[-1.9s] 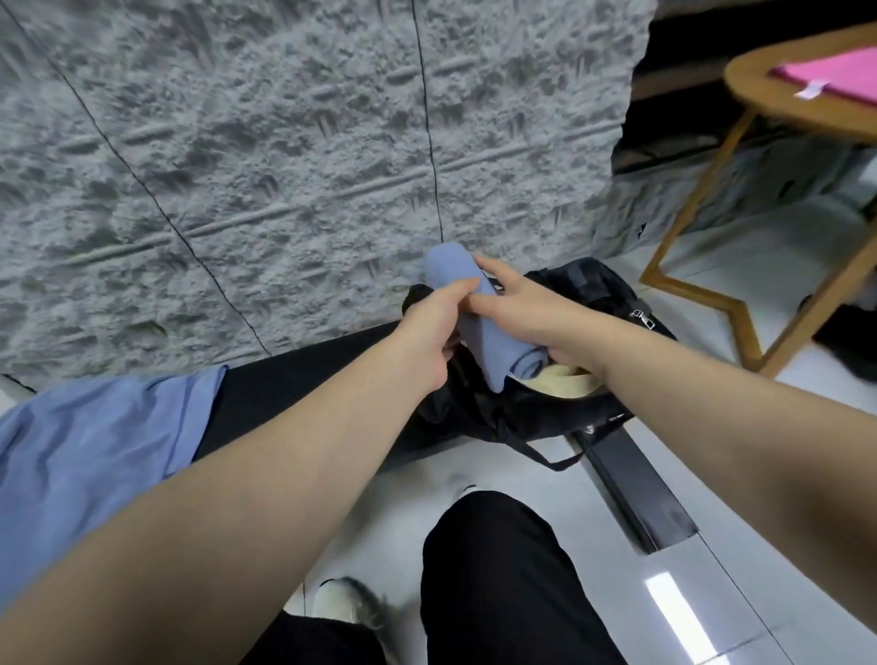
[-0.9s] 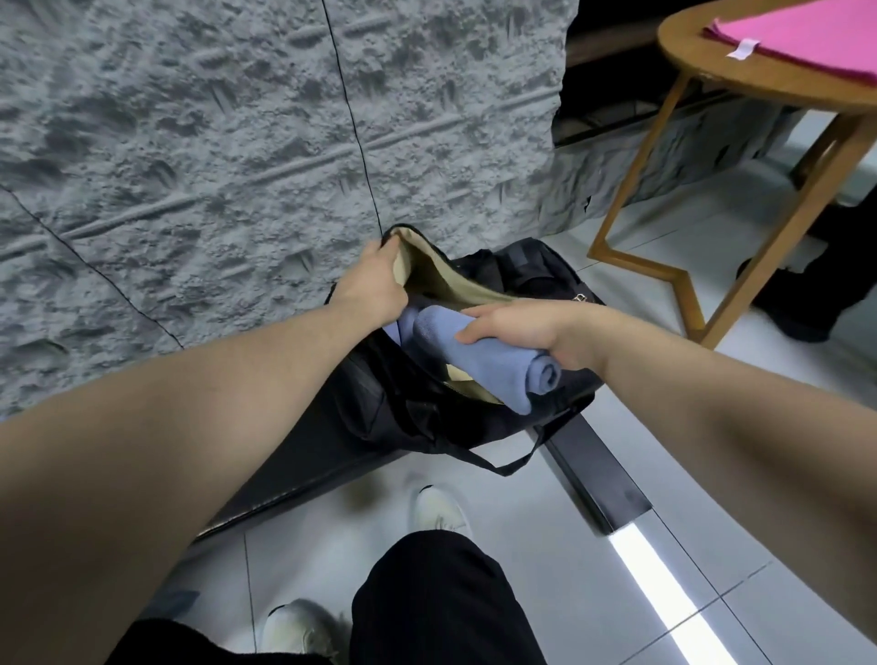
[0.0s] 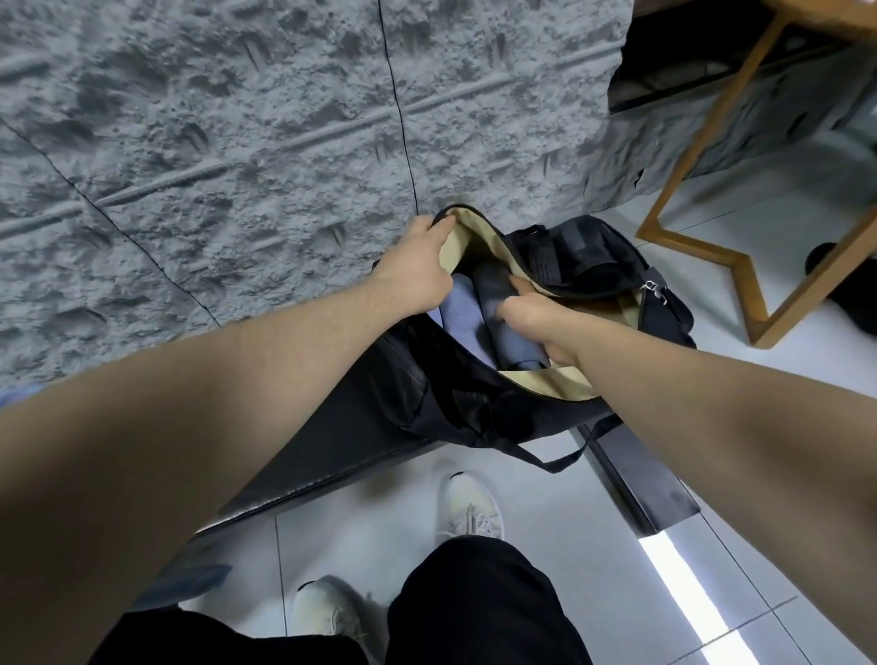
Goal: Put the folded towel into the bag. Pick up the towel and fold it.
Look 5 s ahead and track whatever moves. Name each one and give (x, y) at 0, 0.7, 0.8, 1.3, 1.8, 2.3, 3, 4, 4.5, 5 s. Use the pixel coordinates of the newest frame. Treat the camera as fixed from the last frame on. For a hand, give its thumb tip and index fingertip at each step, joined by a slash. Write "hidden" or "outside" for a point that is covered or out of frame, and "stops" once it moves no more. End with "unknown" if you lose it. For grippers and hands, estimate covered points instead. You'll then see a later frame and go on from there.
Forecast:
black duffel bag with beige lining: (528, 343) (526, 339) (524, 340) (534, 316) stops
blue microfiber towel: (16, 395) (16, 395) (16, 395) (16, 395) (16, 395) (16, 395) outside (31, 512) (151, 457) (204, 441)
left hand: (428, 269)/(448, 210) (449, 278)/(469, 251) (450, 286)/(469, 262) (371, 375)/(388, 347) (169, 499)/(183, 517) (63, 578)/(33, 585) outside/(18, 569) outside (77, 477)/(83, 485) (226, 485)/(222, 512)
right hand: (499, 315)/(507, 274) (499, 325)/(517, 299) (498, 324)/(511, 303) (376, 346)/(379, 350) (189, 488)/(192, 483) (166, 532)/(165, 540) (122, 536)/(123, 548) (112, 473)/(42, 441) (197, 433)/(160, 391) (239, 399)/(227, 381)

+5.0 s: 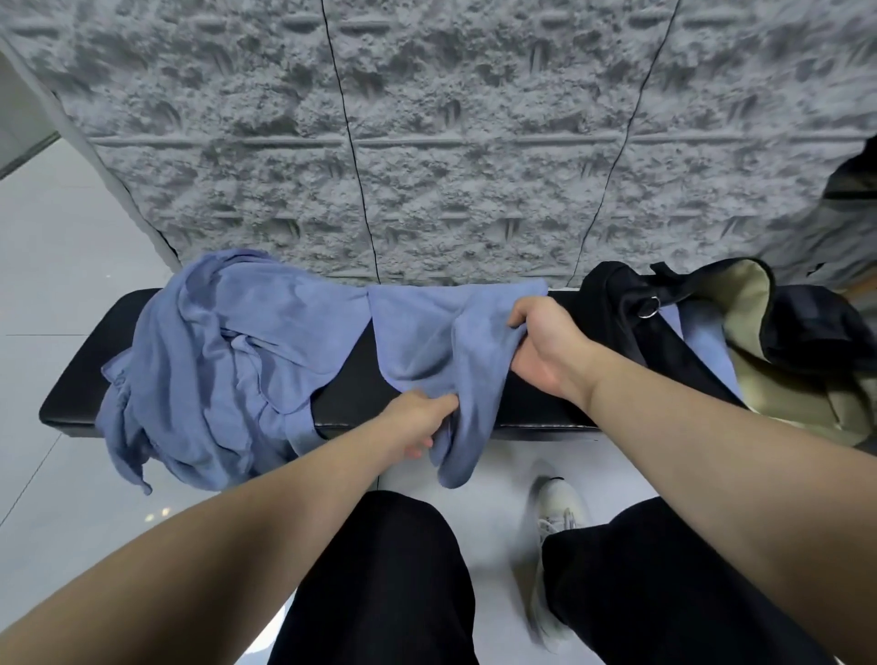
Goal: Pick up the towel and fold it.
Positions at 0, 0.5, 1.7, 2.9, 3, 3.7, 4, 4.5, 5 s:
blue microfiber towel: (455, 357) (462, 363) (461, 369) (467, 360) (465, 363) (495, 377) (494, 376) (508, 384) (499, 373)
left hand: (454, 397)/(450, 416) (416, 367)/(416, 374) (397, 376)/(404, 357) (409, 383)/(414, 396) (404, 372)/(394, 386) (487, 465)/(444, 429) (425, 432)/(433, 427) (428, 445)/(436, 432) (426, 423)/(419, 414)
right hand: (512, 333)/(487, 316) (496, 339)/(494, 339) (538, 366)/(531, 348) (554, 388)/(536, 370) (530, 378)/(532, 352) (578, 407)/(577, 410) (607, 439)/(616, 447) (597, 494)/(624, 458) (622, 433)/(602, 418)

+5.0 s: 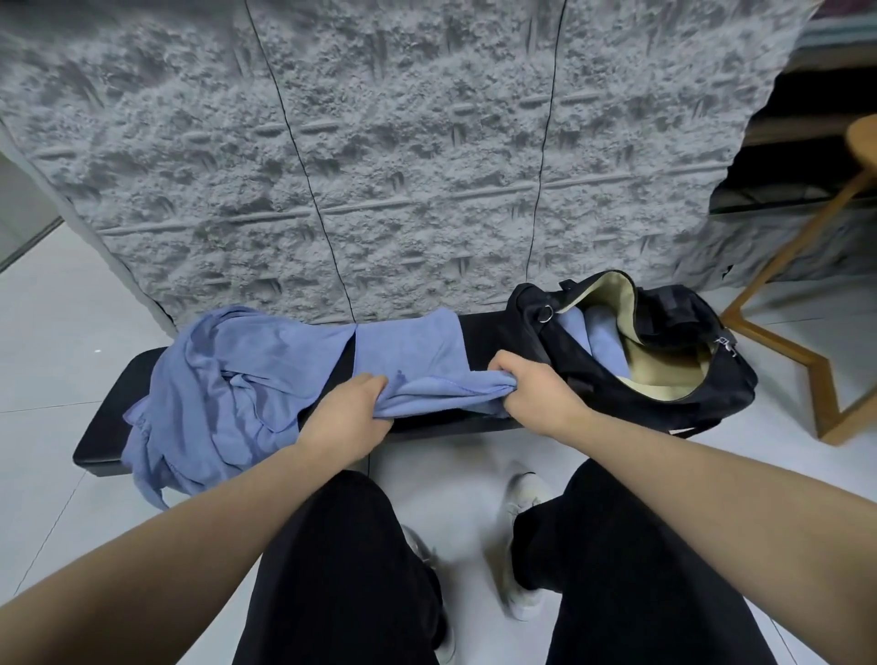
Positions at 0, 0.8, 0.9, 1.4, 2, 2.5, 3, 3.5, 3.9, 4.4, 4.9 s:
blue microfiber towel: (422, 367) (421, 388) (418, 388) (413, 383) (417, 387) (419, 388) (418, 387) (414, 389) (419, 393) (425, 400) (427, 403)
left hand: (379, 413)/(373, 407) (385, 365)/(393, 372) (382, 359)/(390, 356) (368, 349)/(365, 355) (362, 339)/(358, 346) (367, 337)/(362, 343) (360, 327)/(354, 332) (396, 341)/(415, 303) (401, 346)/(406, 338) (402, 366)/(422, 371) (425, 355)/(427, 360)
right hand: (516, 400)/(499, 391) (457, 391)/(486, 376) (454, 395)/(482, 378) (461, 340)/(466, 351) (462, 337)/(465, 343) (456, 324)/(456, 329) (457, 325)/(464, 321) (431, 342)/(431, 335) (425, 358)/(428, 351) (445, 379)/(445, 378) (450, 377)/(454, 377)

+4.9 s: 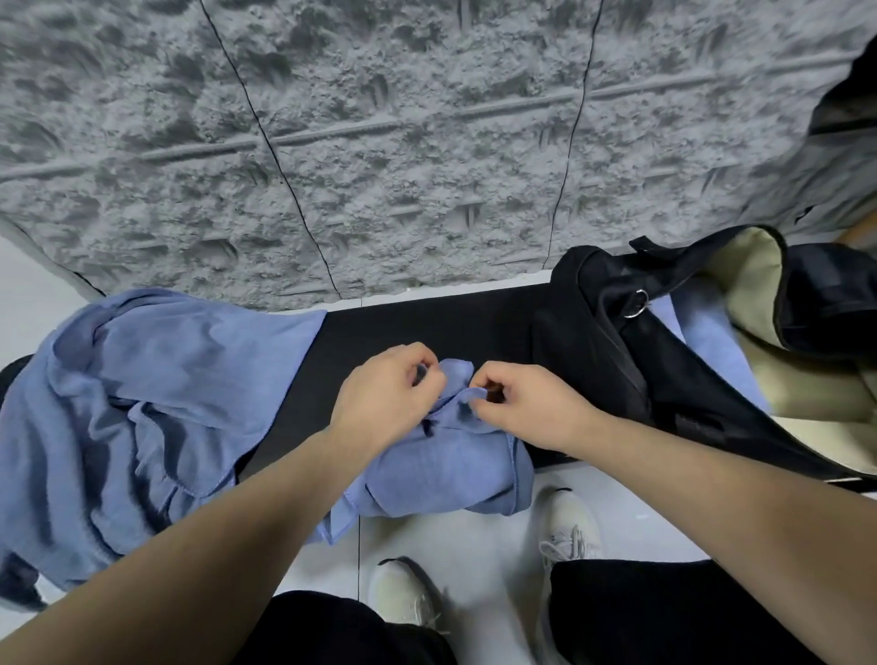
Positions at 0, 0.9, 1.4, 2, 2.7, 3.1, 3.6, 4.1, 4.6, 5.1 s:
blue microfiber towel: (436, 450) (441, 442) (430, 435) (392, 429) (361, 419) (365, 291) (365, 217) (367, 189) (395, 420) (407, 423)
left hand: (431, 370)/(435, 377) (453, 367)/(464, 360) (394, 341)/(394, 360) (287, 363)/(277, 359) (96, 256)/(92, 261) (106, 122)/(71, 112) (176, 67)/(161, 63) (183, 126)/(169, 127) (271, 483)/(255, 496) (292, 440)/(288, 454)
right hand: (471, 403)/(479, 405) (463, 374)/(466, 371) (475, 352)/(474, 325) (521, 293)/(524, 300) (600, 182)/(607, 191) (620, 62)/(639, 67) (561, 66)/(567, 64) (566, 90)/(580, 80) (577, 419)/(574, 424) (555, 410)/(552, 418)

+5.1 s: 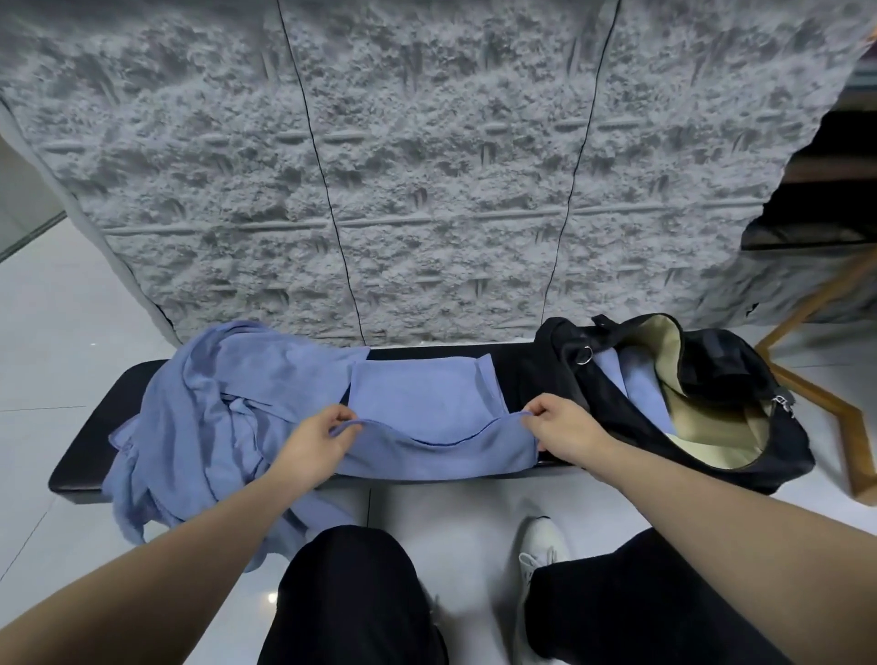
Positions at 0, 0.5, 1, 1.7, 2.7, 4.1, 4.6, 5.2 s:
blue microfiber towel: (433, 418) (433, 409) (433, 402) (434, 401) (428, 406) stops
left hand: (359, 423)/(356, 431) (357, 372)/(365, 369) (366, 358)/(362, 365) (381, 370)/(385, 356) (458, 368)/(463, 356) (459, 360)/(462, 360) stops
right hand: (527, 418)/(526, 424) (515, 373)/(510, 372) (509, 358)/(504, 358) (496, 354)/(495, 353) (483, 371)/(469, 363) (506, 363)/(497, 361) (486, 366)/(484, 363) (479, 366)/(499, 372)

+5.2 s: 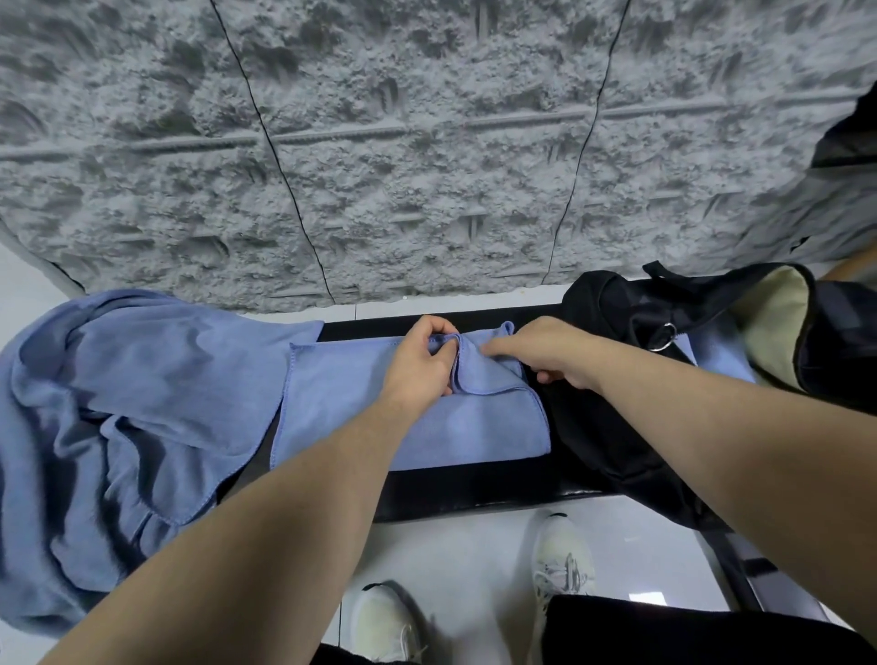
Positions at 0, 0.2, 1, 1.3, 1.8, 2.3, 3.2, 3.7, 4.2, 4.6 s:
blue microfiber towel: (408, 403) (409, 404) (417, 404) (416, 402) (416, 399) (405, 395) (429, 395) (446, 394) (448, 395) (451, 406)
left hand: (451, 337)/(457, 334) (452, 336)/(457, 335) (450, 344)/(469, 338) (445, 340)/(465, 326) (435, 354)/(446, 343) (406, 380)/(398, 342) (365, 392)/(387, 375) (399, 368)/(400, 340) (381, 429)/(398, 386) (431, 475)/(435, 458)
right hand: (484, 346)/(514, 354) (520, 355)/(525, 348) (504, 366)/(502, 361) (509, 326)/(526, 329) (496, 358)/(482, 341) (425, 378)/(414, 348) (499, 384)/(492, 353) (505, 412)/(497, 372) (514, 443)/(497, 389) (530, 466)/(510, 423)

